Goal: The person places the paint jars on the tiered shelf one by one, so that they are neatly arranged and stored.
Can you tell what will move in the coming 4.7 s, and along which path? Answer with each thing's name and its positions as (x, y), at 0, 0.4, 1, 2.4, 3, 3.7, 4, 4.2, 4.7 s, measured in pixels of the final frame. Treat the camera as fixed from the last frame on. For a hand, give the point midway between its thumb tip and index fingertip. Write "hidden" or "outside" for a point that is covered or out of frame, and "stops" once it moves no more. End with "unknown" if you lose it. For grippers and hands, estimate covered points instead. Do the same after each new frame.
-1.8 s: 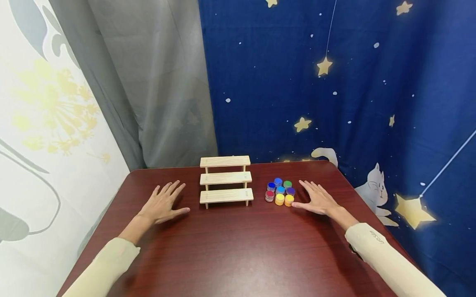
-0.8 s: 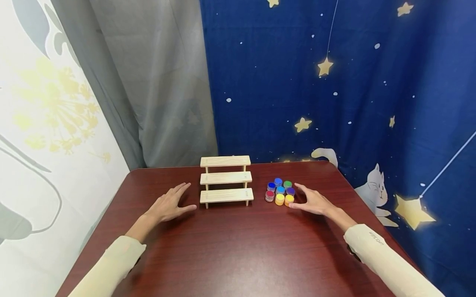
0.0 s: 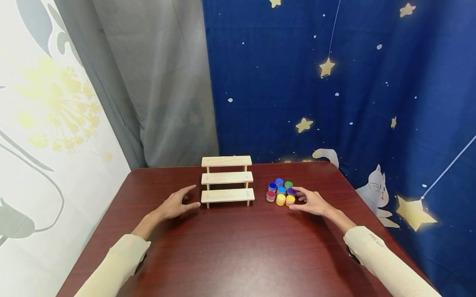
orange paint jar: (290, 200) (290, 200) (290, 200) (290, 199) (289, 198) (272, 184) (264, 181) (261, 179) (249, 175)
left hand: (193, 195) (197, 194) (199, 195) stops
right hand: (288, 198) (288, 199) (285, 201) (284, 198) (284, 197) (266, 184) (258, 181) (254, 179) (243, 173)

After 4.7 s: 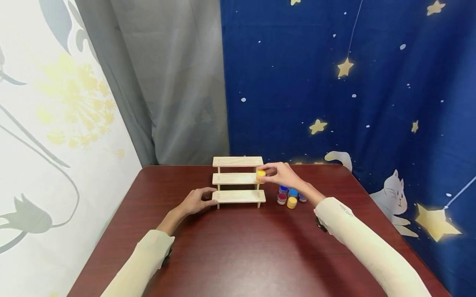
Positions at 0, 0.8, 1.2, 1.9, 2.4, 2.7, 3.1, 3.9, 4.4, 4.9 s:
orange paint jar: (261, 177) (237, 164) (228, 161) (220, 158) stops
right hand: (255, 175) (231, 162) (221, 160) (215, 156) (216, 155) (222, 156) (232, 158) (244, 159) (253, 163) (263, 169)

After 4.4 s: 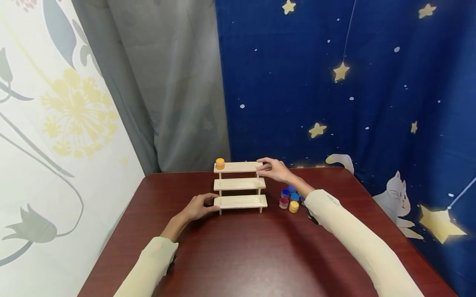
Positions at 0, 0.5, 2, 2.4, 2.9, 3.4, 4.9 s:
right hand: (254, 167) (263, 173) (290, 197) (292, 201) (292, 203) (290, 208) (289, 209)

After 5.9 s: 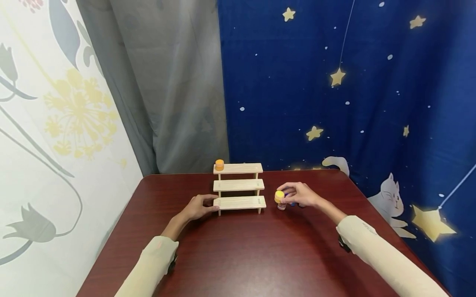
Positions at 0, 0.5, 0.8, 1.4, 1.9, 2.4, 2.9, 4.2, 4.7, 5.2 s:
yellow paint jar: (280, 197) (272, 190) (267, 187) (257, 179) (247, 171) (240, 166) stops
right hand: (276, 196) (268, 190) (263, 187) (253, 178) (242, 171) (236, 165) (233, 164) (243, 167) (254, 171) (267, 176)

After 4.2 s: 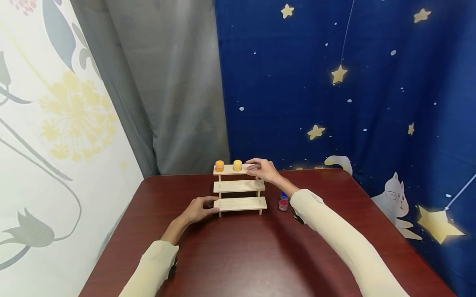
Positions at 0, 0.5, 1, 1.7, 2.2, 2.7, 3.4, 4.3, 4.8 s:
right hand: (242, 168) (254, 172) (267, 177) (285, 184) (296, 191) (299, 196) (301, 202) (300, 201) (300, 194)

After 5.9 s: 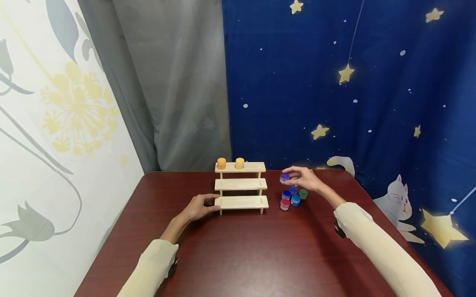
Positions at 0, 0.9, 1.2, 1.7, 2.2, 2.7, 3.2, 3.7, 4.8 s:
purple paint jar: (285, 178) (269, 164) (263, 163) (257, 164) stops
right hand: (281, 178) (265, 162) (259, 162) (252, 163) (254, 163) (262, 166) (268, 171) (275, 180) (283, 199)

